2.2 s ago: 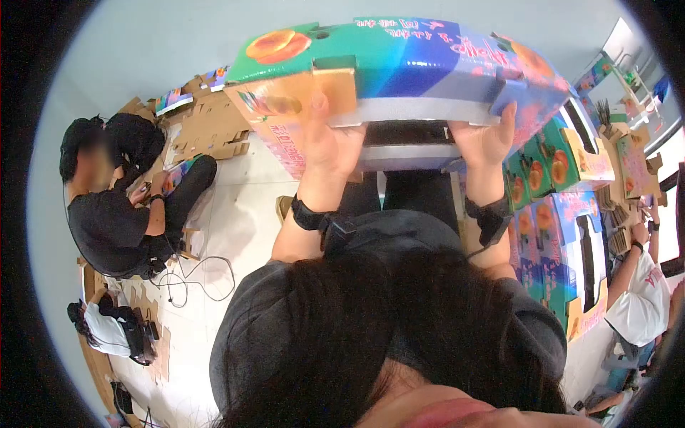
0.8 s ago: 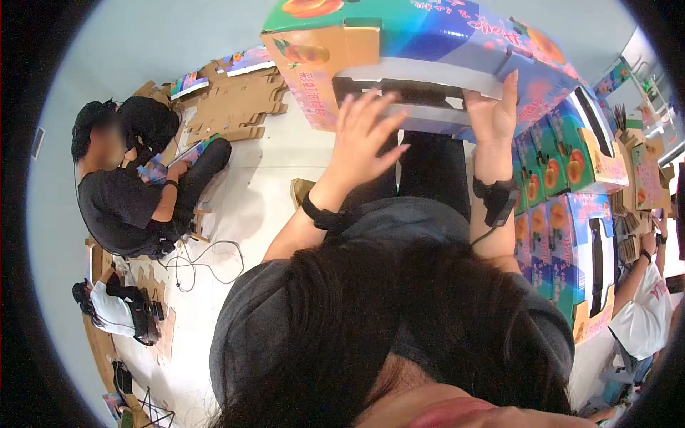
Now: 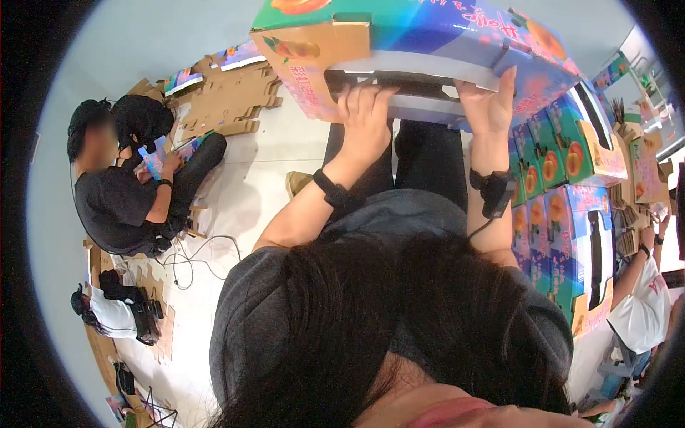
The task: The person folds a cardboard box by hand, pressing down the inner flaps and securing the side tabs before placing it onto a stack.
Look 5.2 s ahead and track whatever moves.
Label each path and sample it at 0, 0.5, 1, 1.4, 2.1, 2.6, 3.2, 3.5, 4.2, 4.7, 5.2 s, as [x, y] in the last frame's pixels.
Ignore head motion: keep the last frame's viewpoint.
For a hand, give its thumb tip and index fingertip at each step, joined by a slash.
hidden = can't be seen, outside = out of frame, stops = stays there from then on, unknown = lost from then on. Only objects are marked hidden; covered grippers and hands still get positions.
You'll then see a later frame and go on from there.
colorful peach-print cardboard box: [412, 62] [411, 58] [415, 52] [412, 50] [405, 69] [409, 71] [413, 75] [412, 75] [409, 77] [407, 75] [402, 71]
left hand: [377, 112]/[393, 88] [374, 108]/[390, 66] [369, 102]/[389, 56] [366, 99]/[389, 59] [387, 142]/[403, 80] [401, 89]/[397, 80] [415, 101]/[398, 84] [422, 116]/[400, 85] [429, 114]/[406, 88] [430, 117]/[398, 102] [422, 107]/[394, 98]
right hand: [513, 68]/[494, 43] [488, 53]/[469, 43] [450, 71]/[446, 67] [437, 81]/[444, 77] [433, 77]/[450, 91] [439, 72]/[457, 91] [434, 80]/[454, 96] [433, 83]/[453, 98] [426, 96]/[444, 108] [430, 98]/[444, 105] [485, 72]/[453, 65]

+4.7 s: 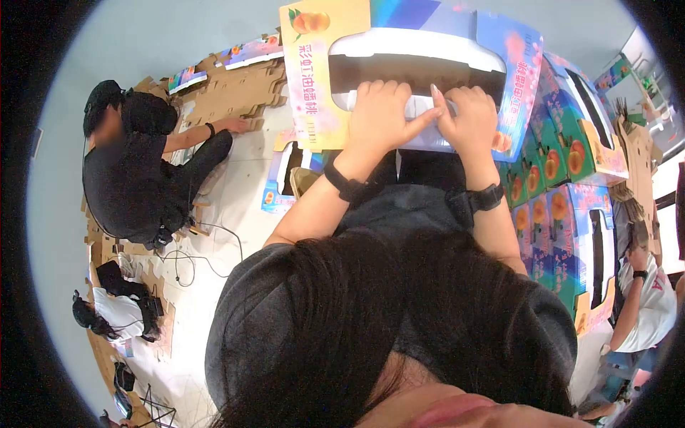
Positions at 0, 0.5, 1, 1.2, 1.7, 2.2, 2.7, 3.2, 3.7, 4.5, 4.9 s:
colorful peach-print cardboard box: [413, 73] [409, 68] [417, 82] [414, 84] [413, 85] [411, 70] [415, 67] [420, 63] [417, 55] [409, 88] [413, 81]
left hand: [436, 113]/[404, 98] [428, 103]/[401, 95] [418, 126]/[406, 120] [428, 145]/[415, 99] [346, 90]/[393, 74] [327, 77]/[370, 45] [329, 80]/[371, 45] [383, 67]/[426, 83] [388, 125]/[400, 92] [365, 117]/[372, 106] [366, 123]/[370, 106]
right hand: [436, 95]/[449, 102] [489, 70]/[458, 63] [515, 76]/[483, 51] [521, 86]/[487, 57] [527, 94]/[493, 58] [530, 115]/[497, 73] [527, 119]/[493, 73] [529, 97]/[493, 58] [510, 75]/[432, 77] [452, 131]/[451, 111] [457, 133]/[459, 120]

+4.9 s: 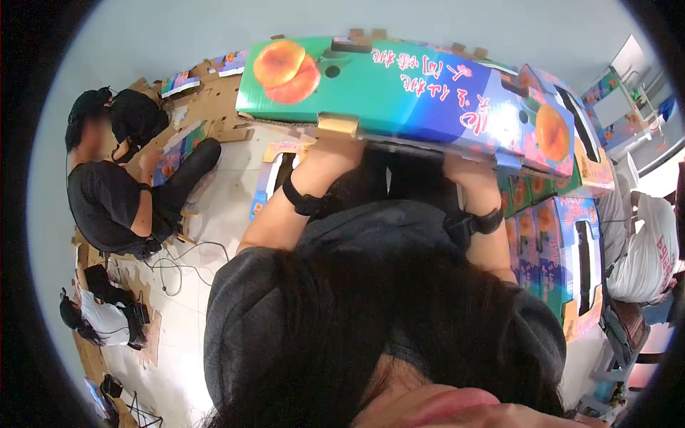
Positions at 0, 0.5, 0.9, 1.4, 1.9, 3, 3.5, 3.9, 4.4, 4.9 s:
colorful peach-print cardboard box: [407, 98] [400, 90] [399, 88] [400, 83] [402, 89] [401, 87] [402, 86] [400, 85] [398, 84] [400, 77]
left hand: [360, 139]/[365, 122] [397, 173]/[415, 134] [391, 166]/[390, 128] [386, 148]/[382, 114] [371, 159]/[376, 132] [369, 141]/[368, 114] [354, 139]/[363, 105] [355, 132]/[371, 103] [353, 125]/[362, 110] [391, 157]/[408, 112]
right hand: [447, 150]/[449, 137] [446, 122]/[444, 110] [442, 125]/[443, 118] [440, 132]/[431, 110] [443, 120]/[441, 113] [435, 122]/[436, 121] [434, 123]/[435, 118] [433, 120]/[435, 115] [432, 121]/[430, 116] [445, 141]/[432, 117]

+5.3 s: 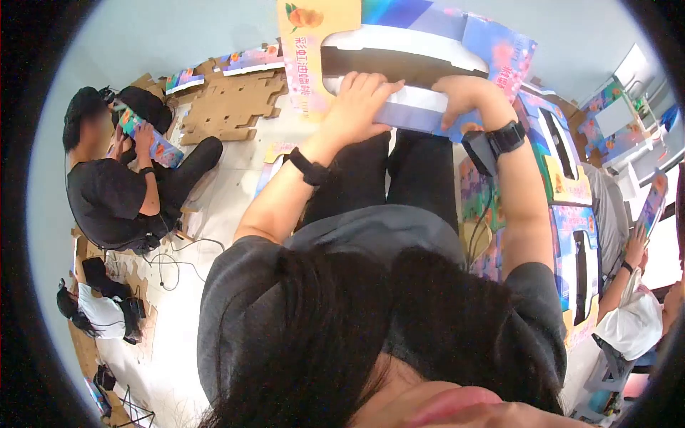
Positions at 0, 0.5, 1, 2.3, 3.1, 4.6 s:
colorful peach-print cardboard box: [405, 66] [405, 62] [405, 72] [484, 71] [399, 115] [403, 144]
left hand: [388, 125]/[401, 83] [397, 105]/[400, 78] [299, 114]/[246, 85] [213, 174]/[218, 111] [383, 182]/[380, 125] [387, 200]/[382, 166]
right hand: [450, 127]/[439, 101] [415, 103]/[426, 83] [429, 109]/[434, 94] [488, 109]/[490, 63] [401, 180]/[376, 129] [494, 133]/[517, 101]

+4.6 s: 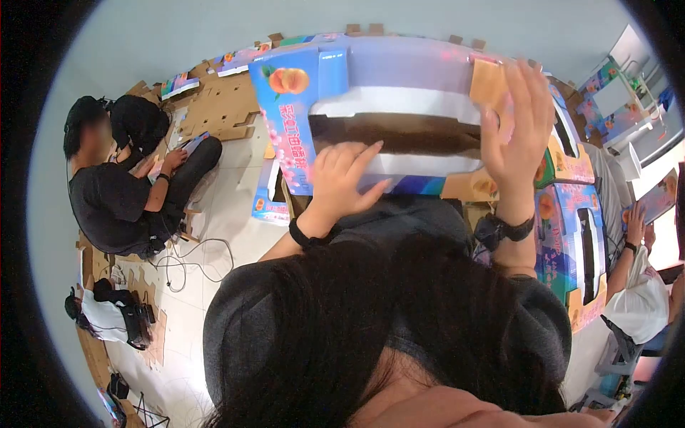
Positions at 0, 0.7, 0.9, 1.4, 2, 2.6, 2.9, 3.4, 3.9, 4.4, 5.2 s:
colorful peach-print cardboard box: [396, 120] [400, 123] [395, 128] [396, 131] [394, 129] [398, 106] [396, 100] [396, 101] [396, 100] [399, 103] [413, 92]
left hand: [385, 180]/[378, 145] [349, 154]/[397, 150] [329, 127]/[367, 105] [319, 139]/[356, 103] [317, 146]/[352, 110] [414, 178]/[418, 126] [420, 185]/[417, 115] [412, 150]/[412, 111] [395, 151]/[399, 123] [307, 149]/[271, 105] [320, 127]/[290, 128]
right hand: [485, 102]/[505, 68] [486, 101]/[509, 95] [488, 120]/[510, 109] [488, 141]/[514, 126] [485, 146]/[513, 133] [453, 44]/[468, 48] [445, 39]/[461, 47] [453, 75]/[463, 52] [429, 137]/[441, 106] [430, 153]/[449, 121] [456, 133]/[461, 122]

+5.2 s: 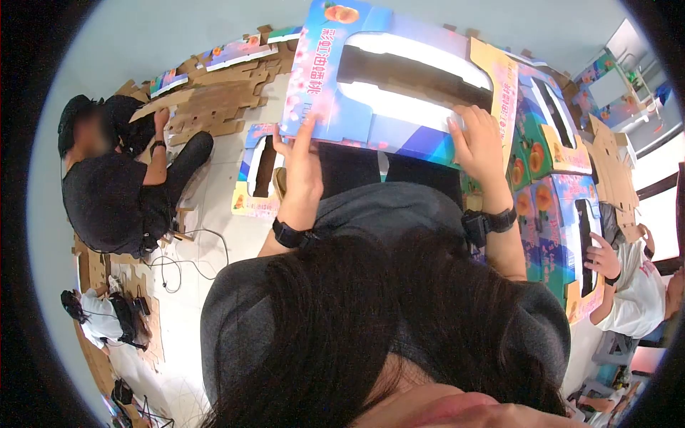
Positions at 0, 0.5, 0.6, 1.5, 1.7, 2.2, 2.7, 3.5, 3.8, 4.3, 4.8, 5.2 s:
colorful peach-print cardboard box: [407, 81] [416, 83] [417, 83] [566, 105] stops
colorful peach-print cardboard box: [262, 171] [262, 171] [262, 171] [262, 171] [262, 171] [262, 171] [262, 171] [262, 171] [268, 91] [268, 36] [267, 45] [389, 61]
left hand: [310, 119]/[279, 120] [331, 128]/[312, 114] [330, 127]/[315, 114] [235, 123]/[270, 119] [237, 123]/[266, 118] [224, 125]/[249, 119] [195, 144]/[204, 143] [294, 194]/[271, 171] [297, 192]/[264, 177] [275, 159]/[249, 156] [290, 115]/[244, 99] [340, 161]/[321, 121]
right hand: [452, 123]/[458, 112] [441, 153]/[465, 118] [446, 168]/[467, 123] [568, 129]/[590, 114] [560, 131]/[579, 119] [554, 107]/[572, 94] [361, 129]/[375, 126] [383, 152]/[391, 149] [386, 152]/[388, 148] [384, 150]/[390, 148] [405, 128]/[429, 134] [484, 148]/[497, 158]

